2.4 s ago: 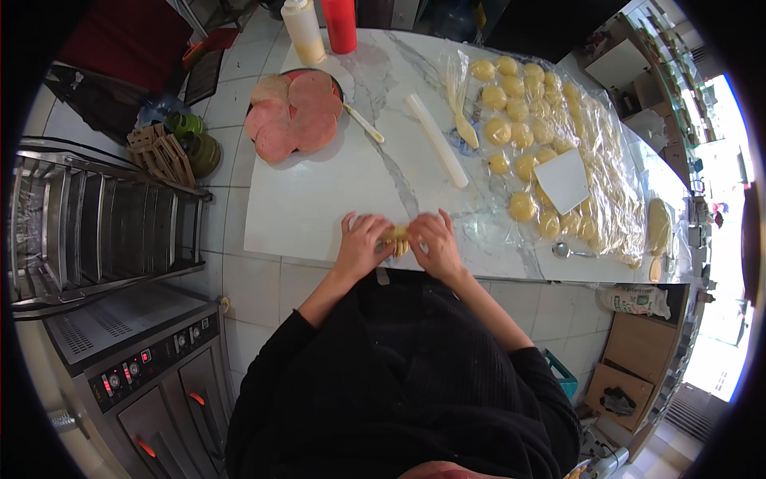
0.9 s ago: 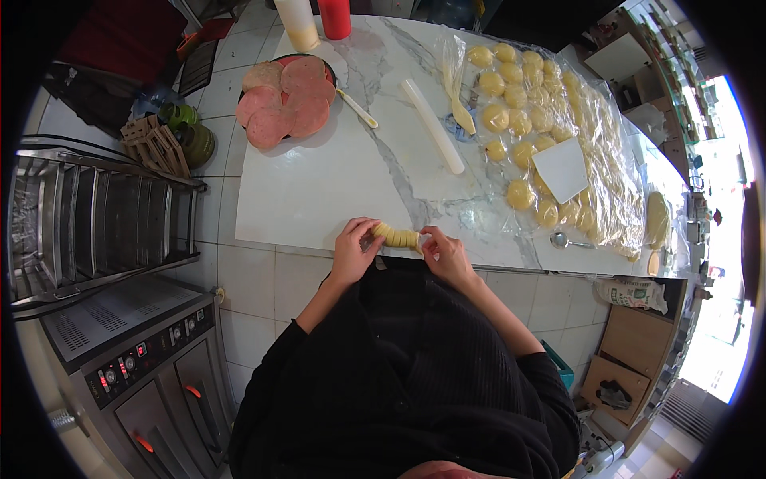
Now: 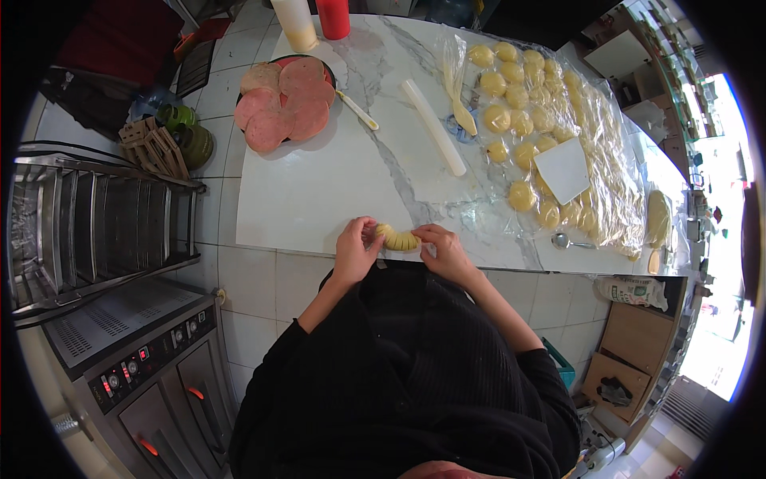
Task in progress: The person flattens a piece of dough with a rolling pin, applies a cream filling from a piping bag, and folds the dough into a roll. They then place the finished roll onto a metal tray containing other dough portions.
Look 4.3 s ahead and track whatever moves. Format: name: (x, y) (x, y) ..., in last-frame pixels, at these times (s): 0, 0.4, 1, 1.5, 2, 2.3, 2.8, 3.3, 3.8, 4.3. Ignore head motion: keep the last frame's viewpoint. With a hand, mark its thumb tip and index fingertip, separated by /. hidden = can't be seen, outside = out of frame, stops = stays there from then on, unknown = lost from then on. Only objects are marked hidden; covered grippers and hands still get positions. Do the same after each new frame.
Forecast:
ridged dough roll: (399, 239) (402, 238) (403, 238) (401, 233) (415, 229) (414, 245) (400, 288) (404, 315) (407, 276) (399, 258)
large metal baking tray: hidden hidden hidden hidden hidden hidden (344, 256) (351, 235) (358, 282) (359, 289)
left hand: (383, 236)/(377, 220) (395, 227)/(398, 216) (390, 234)/(386, 223) (384, 222)/(387, 213) (393, 231)/(404, 231) (403, 248)/(396, 238) (356, 276)/(354, 268) (350, 237)/(354, 238) (347, 347)/(348, 345) (346, 362)/(346, 362)
right hand: (423, 246)/(415, 231) (415, 252)/(410, 228) (415, 249)/(396, 225) (414, 247)/(400, 222) (425, 245)/(417, 216) (423, 257)/(413, 230) (408, 301)/(394, 274) (409, 320)/(401, 304) (408, 289)/(405, 266) (407, 265)/(389, 250)

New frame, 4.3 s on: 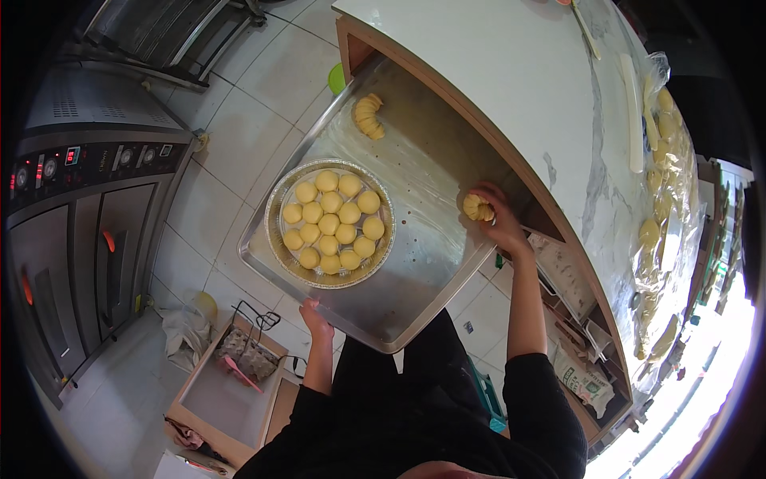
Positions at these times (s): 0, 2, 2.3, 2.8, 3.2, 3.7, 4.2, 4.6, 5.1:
large metal baking tray: (383, 216) (406, 166) (397, 165) hidden hidden hidden hidden hidden hidden
white rolling pin: (633, 113) (633, 113) (632, 115) (635, 96) (612, 106) (645, 147) (656, 161) (638, 125) (573, 35)
yellow dough ball: hidden hidden hidden hidden hidden hidden (675, 224) (689, 291) (656, 213)
left hand: (313, 299)/(311, 298) (394, 170)/(393, 173) (397, 154)/(390, 168) (600, 88)/(632, 64) (622, 109)/(624, 106) (656, 160)/(646, 156) (662, 174)/(657, 175) (651, 146)/(637, 144) (603, 60)/(578, 59)
right hand: (480, 222)/(473, 191) (542, 290)/(555, 276) (614, 166)/(639, 159) (653, 166)/(643, 139) (713, 247)/(719, 237) (682, 243)/(681, 239) (671, 228)/(676, 218) (691, 298)/(690, 294) (656, 217)/(660, 195)

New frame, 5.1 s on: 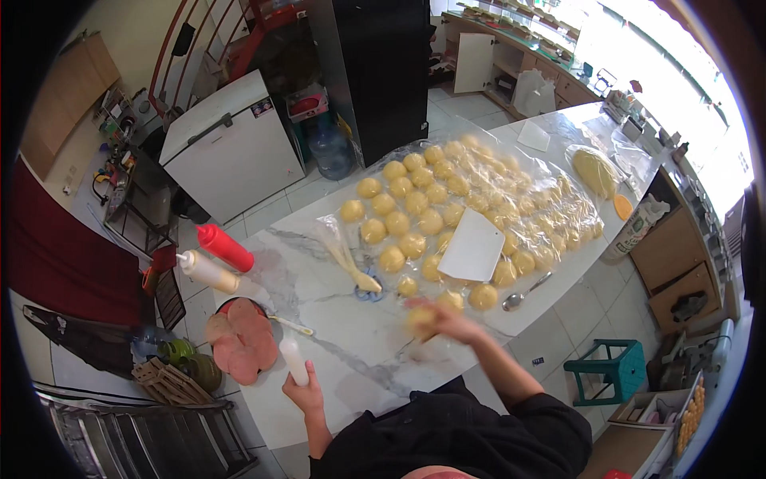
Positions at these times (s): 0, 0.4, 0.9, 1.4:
white rolling pin: (294, 363) (261, 378) (262, 385) (303, 356)
yellow dough ball: (419, 321) (357, 381) (356, 379) (349, 378)
left hand: (307, 360)/(308, 373) (273, 376)/(280, 387) (279, 386)/(285, 398) (318, 386)/(304, 374)
right hand: (420, 327)/(409, 307) (369, 391)/(342, 377) (366, 387)/(345, 379) (358, 385)/(342, 369)

